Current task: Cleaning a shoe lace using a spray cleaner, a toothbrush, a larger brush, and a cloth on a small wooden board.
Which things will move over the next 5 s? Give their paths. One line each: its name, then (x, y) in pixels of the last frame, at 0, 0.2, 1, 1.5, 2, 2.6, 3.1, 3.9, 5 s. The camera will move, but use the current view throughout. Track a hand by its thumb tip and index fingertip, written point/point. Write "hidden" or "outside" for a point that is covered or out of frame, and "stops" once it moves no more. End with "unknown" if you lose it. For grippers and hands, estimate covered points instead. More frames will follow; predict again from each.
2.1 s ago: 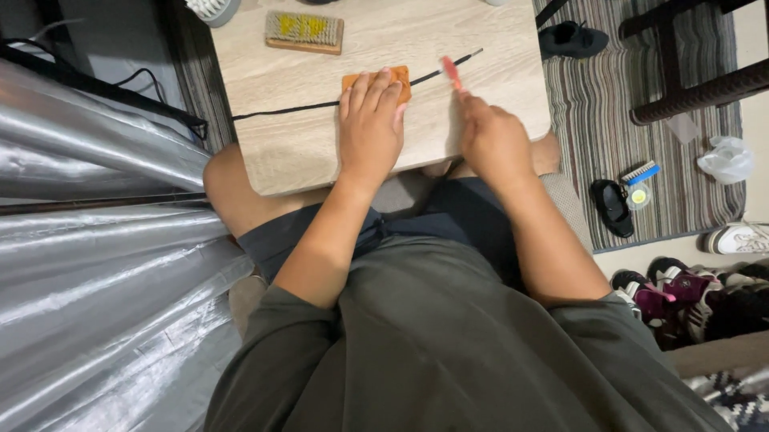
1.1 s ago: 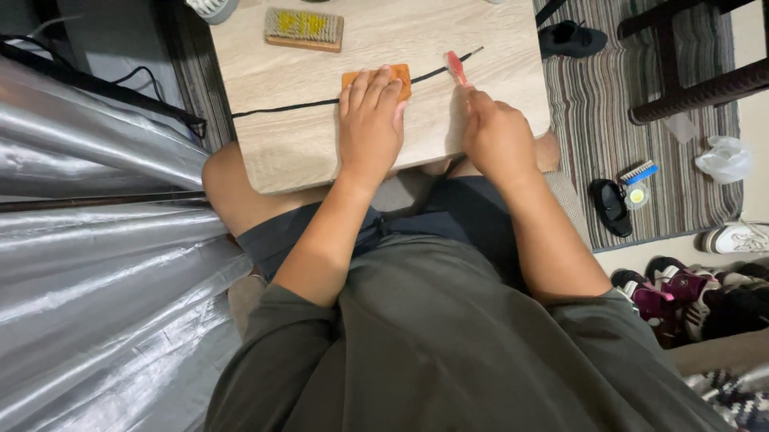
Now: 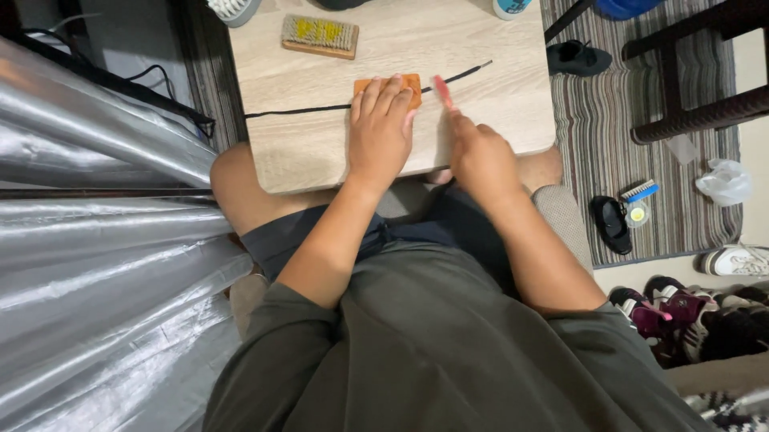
red toothbrush: (454, 112) (471, 101) (453, 115) (470, 107) (458, 113) (449, 115) (454, 117) (448, 124) (464, 111)
right hand: (463, 141)/(457, 114) (474, 126)/(475, 107) (462, 134)/(463, 125) (478, 125)/(481, 123) (466, 129)/(470, 129) (457, 134)/(461, 131) (461, 136)/(467, 134) (455, 139)/(459, 137) (469, 129)/(476, 131)

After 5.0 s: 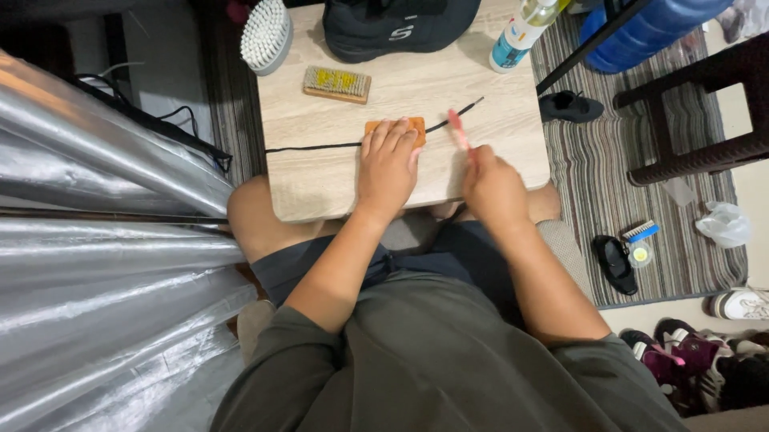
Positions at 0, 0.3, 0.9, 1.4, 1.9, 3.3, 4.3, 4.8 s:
red toothbrush: (466, 146) (458, 154) (451, 159) (473, 149) (466, 154) (460, 156) (473, 144) (466, 139)
right hand: (471, 162)/(478, 165) (461, 170)/(468, 169) (459, 174)/(463, 174) (476, 165)/(482, 165) (471, 169)/(477, 167) (464, 172)/(469, 170) (478, 161)/(480, 160) (471, 156)/(473, 153)

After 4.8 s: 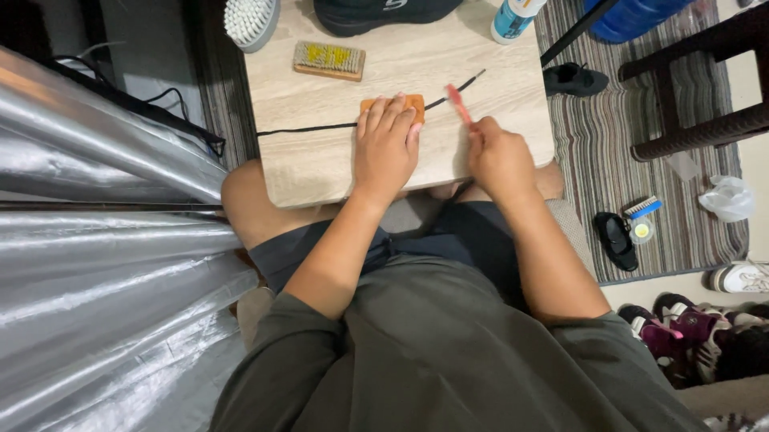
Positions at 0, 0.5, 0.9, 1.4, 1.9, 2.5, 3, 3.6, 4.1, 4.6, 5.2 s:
red toothbrush: (467, 119) (444, 135) (480, 117) (465, 125) (447, 139) (457, 128) (463, 126) (459, 129) (446, 137) (470, 121) (465, 127)
right hand: (472, 136)/(474, 133) (452, 149)/(454, 146) (482, 135)/(487, 134) (470, 141)/(475, 140) (452, 153)/(455, 150) (463, 144)/(467, 142) (468, 142)/(474, 141) (462, 145)/(466, 144) (453, 153)/(457, 149) (475, 140)/(480, 139) (468, 144)/(475, 143)

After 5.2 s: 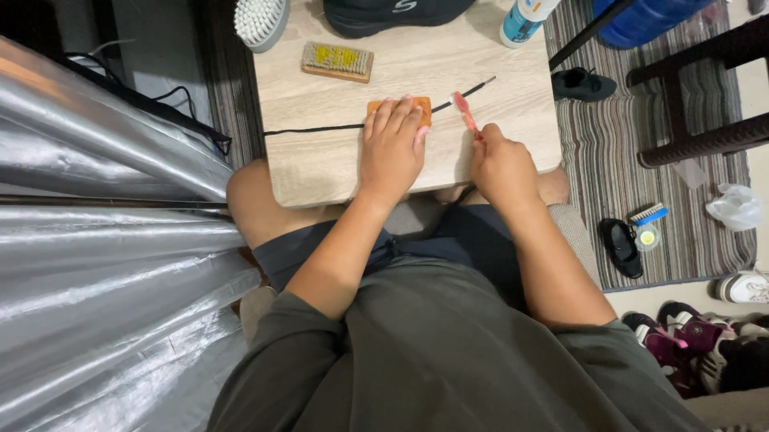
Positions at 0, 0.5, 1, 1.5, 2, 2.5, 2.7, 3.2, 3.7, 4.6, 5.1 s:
red toothbrush: (472, 127) (462, 137) (470, 128) (476, 128) (464, 137) (467, 127) (456, 138) (472, 129) (478, 129) (483, 125) (469, 133)
right hand: (475, 144)/(483, 144) (465, 152)/(471, 150) (478, 146)/(481, 142) (481, 144)/(486, 143) (468, 152)/(473, 149) (473, 145)/(476, 142) (461, 151)/(465, 149) (476, 145)/(482, 144) (482, 143)/(488, 144) (483, 141)/(491, 145) (475, 147)/(480, 146)

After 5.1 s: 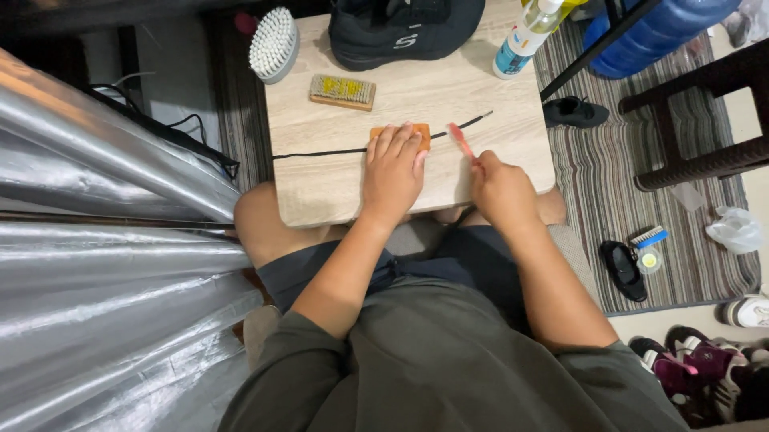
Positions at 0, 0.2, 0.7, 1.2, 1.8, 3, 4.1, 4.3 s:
red toothbrush: (470, 156) (484, 151) (466, 157) (453, 163) (457, 156) (535, 145) (515, 130) (517, 130)
right hand: (475, 170)/(481, 169) (487, 163)/(491, 164) (471, 171)/(476, 171) (457, 178)/(463, 177) (463, 170)/(467, 168) (531, 159)/(539, 150) (525, 142)/(522, 131) (528, 140)/(523, 132)

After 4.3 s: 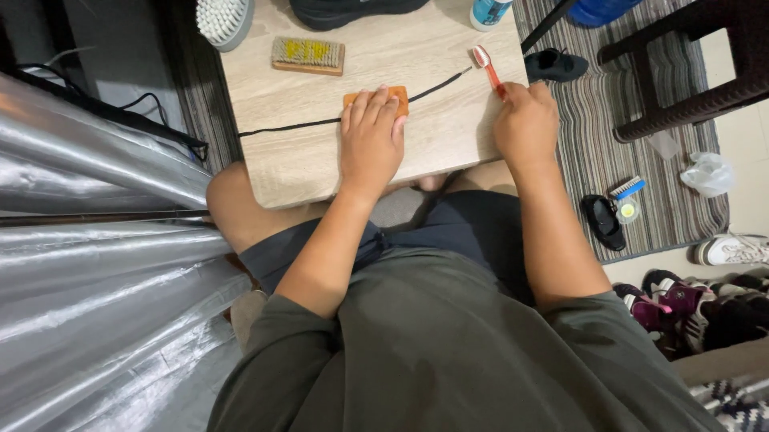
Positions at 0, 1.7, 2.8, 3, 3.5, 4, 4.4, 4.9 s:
red toothbrush: (499, 86) (506, 93) (506, 93) (506, 93) (506, 93) (506, 93) (508, 85) (473, 106)
spray bottle with blue and white label: (491, 8) (513, 64) (478, 142) (494, 112) outside (481, 3) (481, 3) hidden
right hand: (511, 97)/(506, 89) (506, 42)/(510, 18) (455, 115)/(453, 109) (480, 83)/(476, 66) (507, 13)/(514, 0) (505, 47)/(519, 30) (507, 107)/(517, 96) (483, 133)/(480, 101)

